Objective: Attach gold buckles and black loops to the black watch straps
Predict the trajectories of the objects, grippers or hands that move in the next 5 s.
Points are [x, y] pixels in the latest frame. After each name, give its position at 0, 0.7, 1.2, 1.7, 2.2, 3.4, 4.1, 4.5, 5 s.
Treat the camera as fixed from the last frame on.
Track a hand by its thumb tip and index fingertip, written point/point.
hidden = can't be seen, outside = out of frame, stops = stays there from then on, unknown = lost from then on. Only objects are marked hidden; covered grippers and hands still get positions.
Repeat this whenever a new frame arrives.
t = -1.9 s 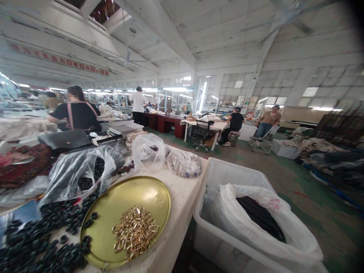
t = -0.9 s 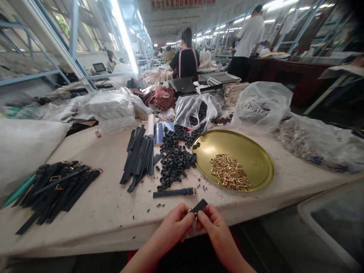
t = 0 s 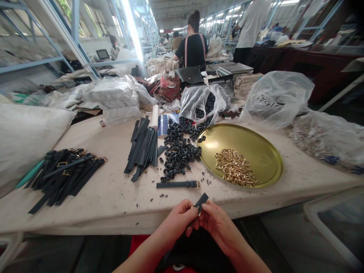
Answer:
black watch strap: [198, 206] [202, 207] [189, 213] [186, 214] [176, 210] [176, 211] [189, 199] [190, 206] [190, 210]
gold buckle: [197, 209] [194, 208] [195, 196] [192, 196] [182, 191] hidden hidden [188, 208] [188, 213]
black keeper loop: hidden hidden hidden hidden [198, 160] [192, 185] [192, 197] [195, 200] [192, 205]
left hand: [201, 208]/[196, 215] [201, 210]/[190, 215] [193, 198]/[198, 190] [192, 202]/[197, 191] [182, 190]/[184, 188] [190, 186]/[188, 194] [191, 201]/[193, 205] [189, 210]/[192, 198] [189, 213]/[192, 198]
right hand: [201, 204]/[200, 209] [196, 211]/[201, 212] [220, 167]/[220, 169] [213, 166]/[214, 167] [198, 161]/[199, 161] [194, 183]/[194, 190] [193, 193]/[192, 193] [195, 195]/[190, 198] [190, 199]/[186, 206]

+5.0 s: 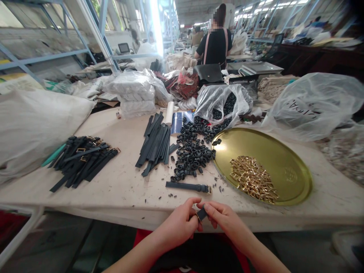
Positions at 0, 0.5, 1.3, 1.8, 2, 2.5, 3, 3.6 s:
black watch strap: [201, 215] [201, 213] [204, 212] [202, 219] [200, 211] [199, 217] [198, 225] [201, 217]
gold buckle: [198, 218] [206, 209] [203, 212] [205, 210] [206, 205] hidden hidden hidden
left hand: [200, 218]/[203, 202] [199, 216]/[198, 199] [200, 214]/[197, 217] [200, 214]/[197, 215] [201, 218]/[203, 213] [200, 225]/[206, 208] [202, 231]/[201, 234] [197, 223]/[199, 224]
right hand: [203, 205]/[196, 210] [210, 199]/[207, 205] [212, 203]/[209, 210] [205, 212]/[206, 218] [206, 205]/[212, 215] [202, 210]/[205, 212] [203, 218]/[206, 222] [208, 214]/[204, 216]

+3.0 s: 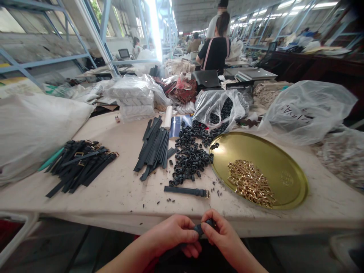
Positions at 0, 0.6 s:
black watch strap: [197, 231] [200, 223]
left hand: [201, 237]/[200, 240] [196, 229]/[198, 230]

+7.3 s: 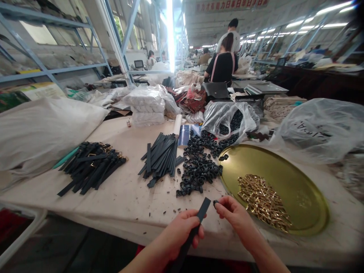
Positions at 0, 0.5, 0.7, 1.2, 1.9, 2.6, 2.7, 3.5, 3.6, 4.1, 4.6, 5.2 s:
black watch strap: [192, 236] [199, 247] [200, 248] [206, 221] [206, 229] [220, 224] [211, 216] [210, 211] [207, 211] [207, 215] [203, 214] [208, 226]
black keeper loop: [216, 204] [217, 213] [217, 213] [217, 217] [218, 222] [221, 213] [222, 211] hidden hidden hidden hidden hidden
gold buckle: hidden hidden hidden hidden hidden hidden hidden [223, 208] [219, 215] [217, 214] [221, 210] [218, 216]
left hand: [202, 220]/[207, 219] [209, 231]/[218, 231] [211, 232]/[220, 234] [207, 223]/[209, 232] [205, 229]/[206, 242] [213, 224]/[212, 212] [211, 220]/[212, 221] [224, 211]/[216, 215] [220, 212]/[213, 216] [221, 217]/[216, 221] [204, 215]/[205, 225] [207, 229]/[207, 242]
right hand: [215, 204]/[218, 207] [219, 211]/[218, 209] [219, 212]/[217, 209] [219, 216]/[216, 213] [221, 222]/[218, 218] [216, 227]/[211, 224] [222, 216]/[219, 215] [227, 215]/[224, 218] [220, 217]/[220, 221] [219, 215]/[218, 212] [225, 214]/[223, 207] [222, 217]/[215, 207]

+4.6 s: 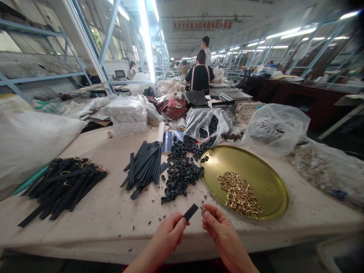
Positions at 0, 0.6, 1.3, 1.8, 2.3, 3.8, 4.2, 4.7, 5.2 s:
black watch strap: [187, 218] [191, 228] [195, 224] [194, 225] [190, 222] [186, 217] [181, 213] [185, 213] [184, 222]
gold buckle: [202, 211] [200, 217] [191, 228] [191, 229] [189, 225] [181, 218] [183, 218] [184, 218] [186, 218]
black keeper loop: hidden hidden hidden hidden hidden hidden [196, 178] [191, 209] [189, 220]
left hand: [187, 219]/[190, 228] [191, 232]/[191, 245] [195, 229]/[194, 238] [196, 230]/[192, 239] [192, 225]/[189, 235] [190, 220]/[188, 223] [184, 212]/[182, 220] [190, 213]/[189, 224] [185, 224]/[189, 213]
right hand: [205, 214]/[205, 207] [202, 217]/[197, 209] [197, 226]/[195, 228] [197, 227]/[194, 230] [194, 222]/[191, 226] [196, 197]/[195, 204] [197, 179]/[195, 181] [192, 209]/[194, 212] [193, 217]/[189, 220]

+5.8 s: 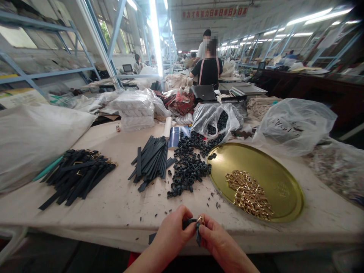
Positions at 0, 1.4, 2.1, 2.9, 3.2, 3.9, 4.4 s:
black watch strap: [188, 224] [196, 234] [192, 211] [181, 207] stops
gold buckle: [200, 221] hidden hidden hidden hidden [205, 209] [205, 209]
black watch strap: hidden hidden hidden [156, 162] [154, 165] [186, 223] [188, 222]
left hand: [193, 225]/[192, 222] [196, 240]/[200, 237] [189, 211]/[187, 213] [153, 174]/[157, 174] [149, 179]/[151, 178] [188, 212]/[188, 216] [187, 209]/[188, 213]
right hand: [198, 228]/[199, 229] [202, 230]/[200, 234] [201, 210]/[198, 210] [200, 209]/[199, 205] [202, 209]/[201, 206] [184, 219]/[182, 231] [199, 180]/[198, 182]

